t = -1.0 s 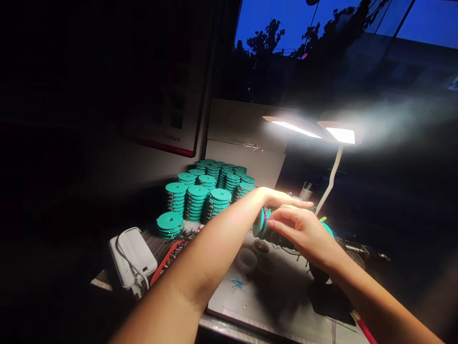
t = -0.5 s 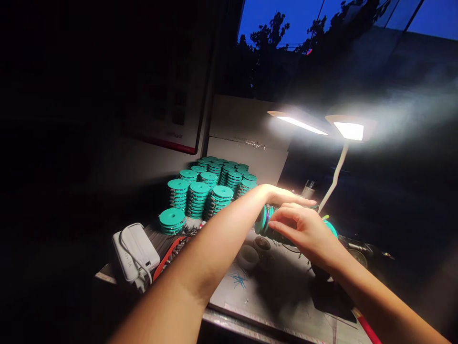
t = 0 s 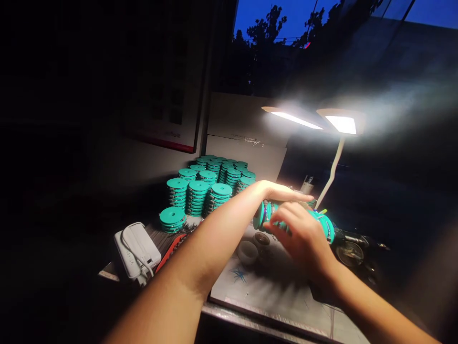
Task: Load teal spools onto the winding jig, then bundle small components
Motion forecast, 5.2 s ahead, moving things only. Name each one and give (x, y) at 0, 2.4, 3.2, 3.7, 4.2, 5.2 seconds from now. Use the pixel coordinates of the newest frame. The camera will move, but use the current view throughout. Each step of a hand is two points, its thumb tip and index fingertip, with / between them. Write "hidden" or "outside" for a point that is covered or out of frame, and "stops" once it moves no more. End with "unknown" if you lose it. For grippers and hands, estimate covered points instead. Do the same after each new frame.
right hand: (267, 227)/(270, 237) (278, 221)/(279, 230) (275, 223)/(279, 231) (274, 225)/(278, 233) (274, 226)/(279, 231) (256, 269)/(254, 266)

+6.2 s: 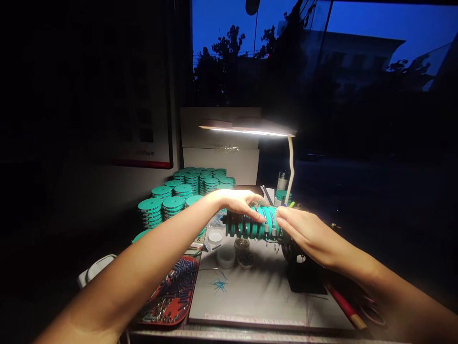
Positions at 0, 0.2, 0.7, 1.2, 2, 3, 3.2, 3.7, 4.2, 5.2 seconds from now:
left hand: (266, 224)/(269, 211) (267, 224)/(270, 208) (277, 214)/(273, 211) (291, 211)/(267, 214) (292, 204)/(267, 215) (291, 201)/(269, 213) (291, 203)/(270, 216) (293, 205)/(275, 214) (290, 202)/(275, 209) (286, 201)/(273, 210)
right hand: (278, 217)/(285, 232) (278, 216)/(287, 229) (275, 215)/(282, 226) (292, 215)/(293, 221) (295, 218)/(293, 224) (293, 223)/(295, 233) (293, 225)/(295, 234) (277, 252)/(274, 259) (239, 252)/(242, 251) (274, 217)/(275, 224)

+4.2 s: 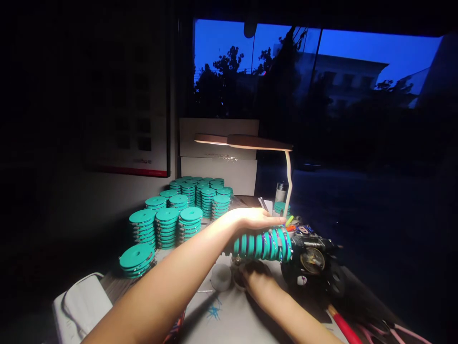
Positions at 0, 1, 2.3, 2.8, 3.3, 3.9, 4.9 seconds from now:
left hand: (291, 220)/(275, 225) (287, 218)/(273, 227) (282, 220)/(271, 227) (297, 231)/(274, 230) (295, 227)/(276, 230) (295, 227)/(277, 231) (283, 216)/(275, 223)
right hand: (237, 272)/(240, 270) (274, 237)/(276, 245) (268, 244)/(272, 252) (252, 278)/(246, 286) (239, 274)/(241, 267) (262, 285)/(259, 294) (277, 236)/(278, 243)

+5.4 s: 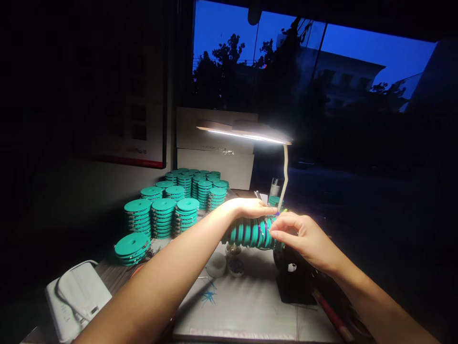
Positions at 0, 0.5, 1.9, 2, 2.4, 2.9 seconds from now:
left hand: (281, 210)/(270, 216) (278, 209)/(267, 212) (214, 221)/(217, 229) (213, 218)/(217, 221) (282, 230)/(278, 218) (281, 223)/(270, 211)

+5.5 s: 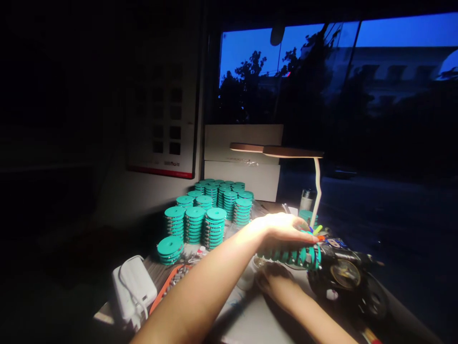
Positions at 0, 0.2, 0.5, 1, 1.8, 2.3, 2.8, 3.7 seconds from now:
row of teal spools on spindle: (288, 252) (289, 252) (286, 249) (287, 247) (285, 245) stops
left hand: (325, 243)/(309, 231) (324, 242)/(308, 229) (322, 241)/(309, 234) (321, 238)/(310, 235) (320, 232)/(307, 232) (320, 230)/(306, 231) (316, 225)/(302, 228) (314, 225)/(304, 230)
right hand: (258, 273)/(261, 270) (258, 270)/(261, 270) (273, 268)/(266, 269) unknown

